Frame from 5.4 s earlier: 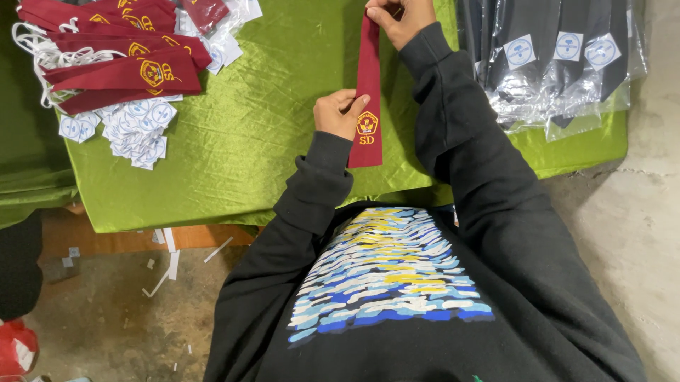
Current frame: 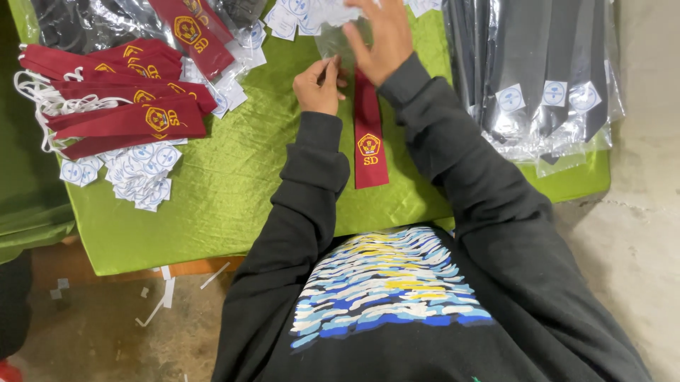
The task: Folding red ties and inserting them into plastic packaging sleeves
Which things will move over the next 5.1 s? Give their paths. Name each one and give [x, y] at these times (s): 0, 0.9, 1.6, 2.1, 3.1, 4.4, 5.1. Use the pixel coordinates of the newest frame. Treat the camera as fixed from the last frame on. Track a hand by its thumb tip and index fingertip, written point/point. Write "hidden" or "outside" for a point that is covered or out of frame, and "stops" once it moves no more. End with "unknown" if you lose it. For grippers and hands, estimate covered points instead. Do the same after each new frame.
left hand: [336, 62]/[341, 58] [333, 64]/[318, 47] [338, 65]/[323, 49] [340, 72]/[331, 53] [328, 66]/[322, 52] [333, 80]/[336, 83] [341, 93]/[341, 90]
right hand: [344, 38]/[345, 24] [360, 67]/[378, 40] [355, 80]/[364, 94] [352, 71]/[350, 67] [354, 95]/[354, 94] [366, 102]/[376, 94] [365, 124]/[381, 111]

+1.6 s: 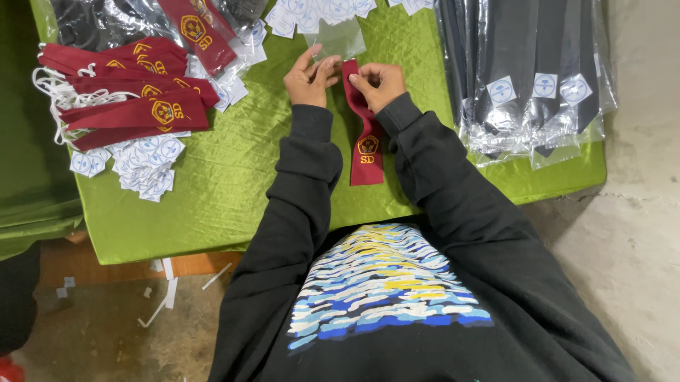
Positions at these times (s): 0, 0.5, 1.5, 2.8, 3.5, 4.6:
red tie with gold SD emblem: [362, 120] [358, 116] [359, 120] [356, 104] [359, 108] [366, 99]
clear plastic sleeve: [336, 40] [336, 41] [338, 39] [333, 47] [336, 52] [343, 57]
left hand: [333, 59]/[319, 44] [335, 66]/[327, 48] [324, 60]/[318, 47] [329, 73]/[332, 77] [336, 86]/[337, 83] [342, 96]/[351, 103]
right hand: [350, 73]/[358, 86] [346, 65]/[346, 61] [349, 88]/[349, 87] [360, 94]/[370, 86] [359, 116]/[375, 103] [374, 95]/[387, 101]

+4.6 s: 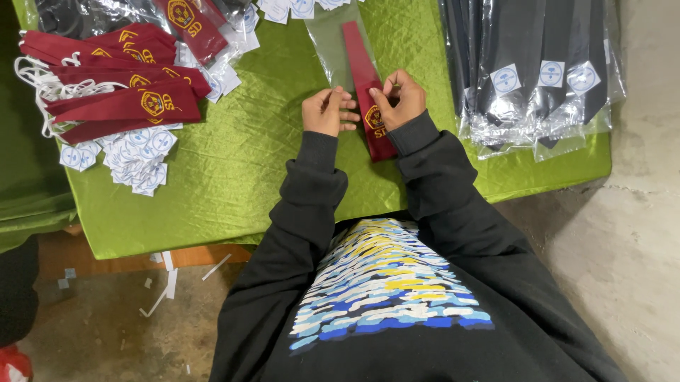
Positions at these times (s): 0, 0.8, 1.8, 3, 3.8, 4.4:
red tie with gold SD emblem: [367, 91] [370, 86] [365, 86] [362, 87] [358, 87] [350, 86]
clear plastic sleeve: [342, 48] [343, 48] [348, 48] [352, 63] [357, 77] [350, 82]
left hand: [341, 89]/[351, 97] [347, 98]/[344, 88] [364, 96]/[361, 97] [361, 119]/[372, 104] [356, 155]/[375, 143] [363, 163]/[366, 151]
right hand: [375, 88]/[388, 94] [365, 131]/[374, 109] [375, 94]/[376, 84] [375, 154]/[378, 138] [378, 151]/[378, 147] [373, 150]/[376, 149]

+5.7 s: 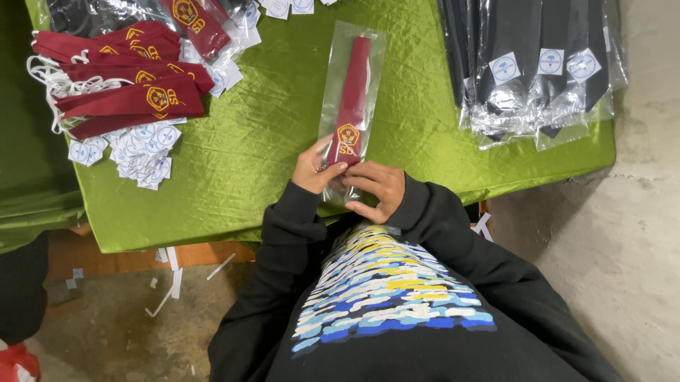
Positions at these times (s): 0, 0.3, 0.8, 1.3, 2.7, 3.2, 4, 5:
red tie with gold SD emblem: [352, 104] [330, 113] [350, 109] [350, 109] [200, 5] outside outside [182, 28]
clear plastic sleeve: [351, 108] [329, 116] [347, 112] [347, 112] [208, 15] [197, 8] outside [192, 34]
left hand: [352, 170]/[339, 136] [328, 171]/[310, 130] [322, 170]/[293, 139] [345, 183]/[336, 157] [190, 34]/[163, 27] [241, 33]/[213, 29] [237, 11]/outside [170, 96]/[169, 98]
right hand: [348, 200]/[347, 182] [355, 164]/[352, 143] [365, 142]/[363, 122] [366, 103]/[361, 72] [388, 64]/[387, 51] stops

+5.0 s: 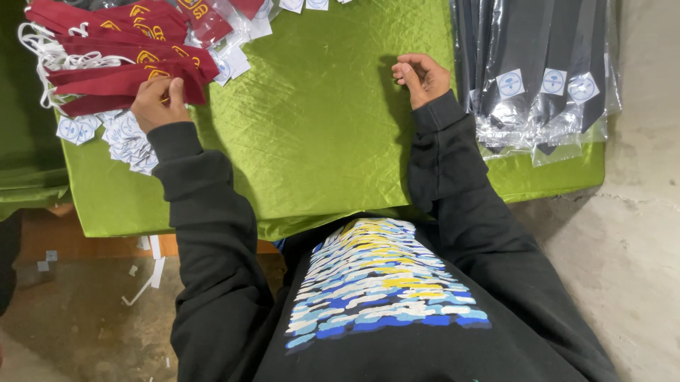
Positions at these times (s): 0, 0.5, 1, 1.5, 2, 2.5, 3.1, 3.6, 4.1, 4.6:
red tie with gold SD emblem: [125, 81] [264, 128] [263, 128] [371, 75] [364, 71] [366, 87] [366, 88] [366, 88] [365, 89] [331, 87]
left hand: [172, 79]/[170, 81] [367, 128]/[367, 116] [286, 119]/[281, 111] [248, 99]/[242, 104] [271, 78]/[257, 60] [235, 97]/[238, 90] [234, 122]/[225, 102] [238, 114]/[227, 114] [211, 104]/[208, 107] [309, 110]/[307, 85]
right hand: [402, 66]/[399, 58] [360, 93]/[355, 100] [316, 139]/[326, 133] [423, 74]/[433, 63] [421, 73]/[428, 53] [426, 72]/[435, 59] [425, 72]/[431, 60] [424, 72]/[433, 61] [424, 71]/[429, 61] [363, 101]/[365, 72]

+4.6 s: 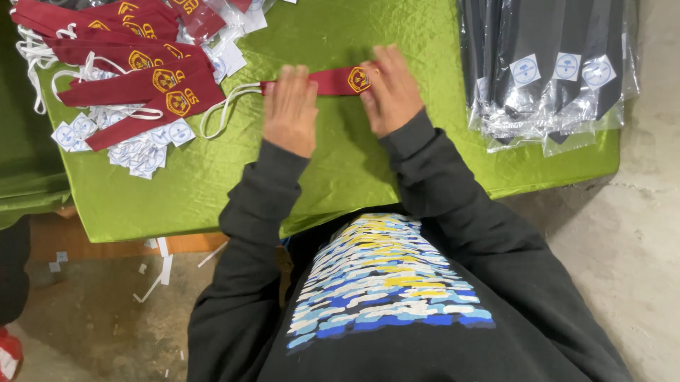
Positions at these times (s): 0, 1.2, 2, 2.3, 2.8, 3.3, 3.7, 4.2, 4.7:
red tie with gold SD emblem: [329, 82] [370, 68] [362, 82] [362, 82] [360, 79] [357, 72] stops
left hand: [308, 107]/[305, 81] [228, 107]/[228, 107] [345, 122]/[340, 88] [305, 116]/[287, 82] [308, 91]/[314, 89] [309, 89]/[307, 68] [334, 109]/[299, 72] [319, 110]/[292, 73] [326, 112]/[299, 72]
right hand: [364, 94]/[365, 65] [420, 59]/[436, 44] [353, 116]/[349, 85] [413, 90]/[427, 58] [404, 80]/[401, 71] [394, 61]/[400, 36] [394, 81]/[413, 43] [407, 78]/[425, 43] [386, 94]/[400, 55]

